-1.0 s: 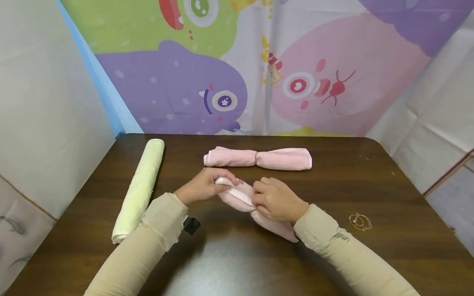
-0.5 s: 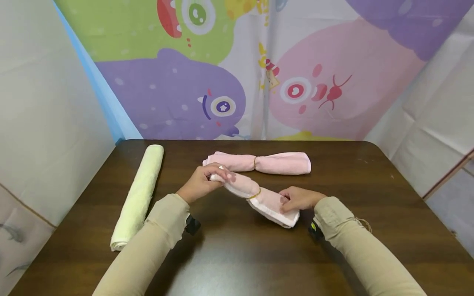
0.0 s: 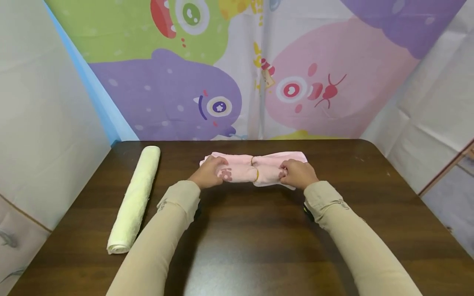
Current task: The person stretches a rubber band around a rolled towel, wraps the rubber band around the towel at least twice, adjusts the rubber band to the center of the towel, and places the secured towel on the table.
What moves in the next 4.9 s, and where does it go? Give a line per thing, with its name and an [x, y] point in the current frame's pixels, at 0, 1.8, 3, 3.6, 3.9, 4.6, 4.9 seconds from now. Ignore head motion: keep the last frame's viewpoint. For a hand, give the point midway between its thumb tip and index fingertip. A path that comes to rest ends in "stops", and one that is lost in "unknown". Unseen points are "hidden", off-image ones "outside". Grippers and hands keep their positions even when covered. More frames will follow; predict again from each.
rolled pale yellow towel: [136, 197] [136, 197] [154, 185] [155, 193] [171, 195] [207, 214] [219, 221]
yellow rubber band: [358, 223] [358, 223] [351, 224] [352, 221] [344, 209] [323, 177] [301, 186]
right hand: [278, 174] [363, 220] [351, 219] [345, 212] unknown

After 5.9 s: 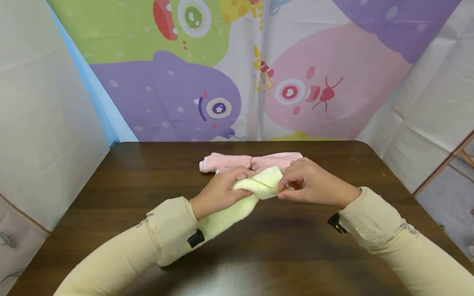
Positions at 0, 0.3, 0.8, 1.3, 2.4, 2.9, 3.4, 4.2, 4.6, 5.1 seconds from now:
rolled pale yellow towel: [226, 215] [226, 214] [223, 209] [222, 207] [219, 212] [212, 213] [206, 216] [212, 202] [233, 207] [245, 204]
yellow rubber band: [265, 183] [268, 179] [251, 177] [251, 165] [252, 183] [247, 172] [250, 179] [262, 209] [279, 208] [268, 188]
left hand: [250, 184] [245, 181] [239, 164] [234, 159] [231, 161] [227, 163] [224, 168] [244, 188] [247, 197] [252, 180]
right hand: [277, 195] [285, 193] [255, 194] [266, 177] [262, 201] [271, 184] [263, 186] [257, 197] [260, 196] [260, 178]

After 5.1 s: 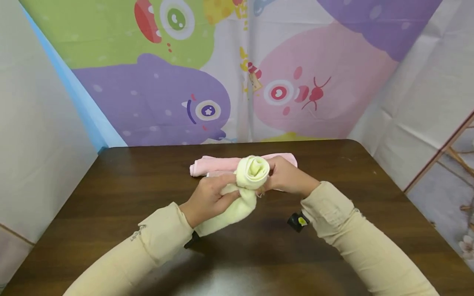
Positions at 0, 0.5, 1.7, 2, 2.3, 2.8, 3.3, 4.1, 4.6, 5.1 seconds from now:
rolled pale yellow towel: [232, 209] [242, 178] [265, 217] [271, 224] [266, 230] [260, 230] [254, 223] [250, 218] [248, 221] [240, 205]
yellow rubber band: [256, 192] [230, 137] [230, 202] [230, 206] [232, 210] [232, 216] [248, 217] [239, 211] [235, 218] [251, 208]
left hand: [238, 184] [220, 140] [222, 192] [223, 195] [228, 196] [221, 199] [214, 189] [227, 193] [223, 196] [204, 183]
right hand: [248, 182] [236, 192] [288, 221] [278, 208] [234, 204] [235, 209] [255, 216] [239, 204] [236, 210] [253, 213]

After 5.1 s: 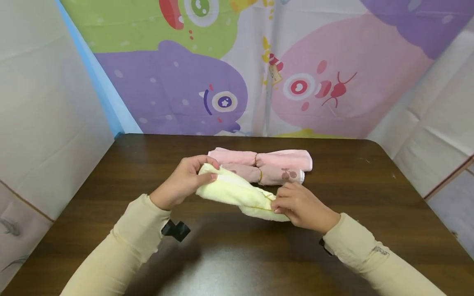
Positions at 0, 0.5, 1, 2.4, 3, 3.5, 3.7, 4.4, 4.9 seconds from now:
rolled pale yellow towel: [256, 200] [269, 195] [257, 194] [254, 196] [243, 202] [239, 202] [236, 209] [242, 214] [244, 203]
yellow rubber band: [267, 204] [269, 190] [251, 194] [256, 194] [239, 199] [235, 201] [228, 207] [236, 211] [250, 212]
left hand: [220, 175] [235, 186] [228, 170] [213, 160] [210, 160] [213, 161] [212, 164] [225, 166] [203, 151]
right hand: [268, 209] [269, 183] [246, 192] [250, 192] [243, 190] [237, 197] [233, 199] [240, 208] [257, 211]

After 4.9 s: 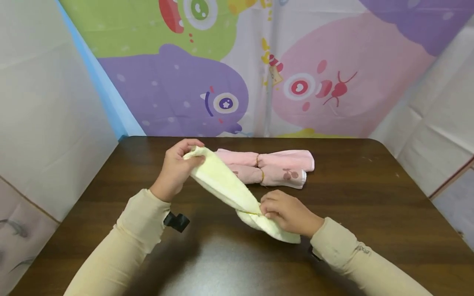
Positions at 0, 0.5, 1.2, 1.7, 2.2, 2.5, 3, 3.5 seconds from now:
rolled pale yellow towel: [246, 204] [247, 213] [248, 211] [248, 216] [247, 212] [250, 206] [251, 213] [253, 212]
left hand: [204, 152] [216, 161] [213, 167] [213, 172] [205, 171] [202, 176] [199, 198] [206, 199]

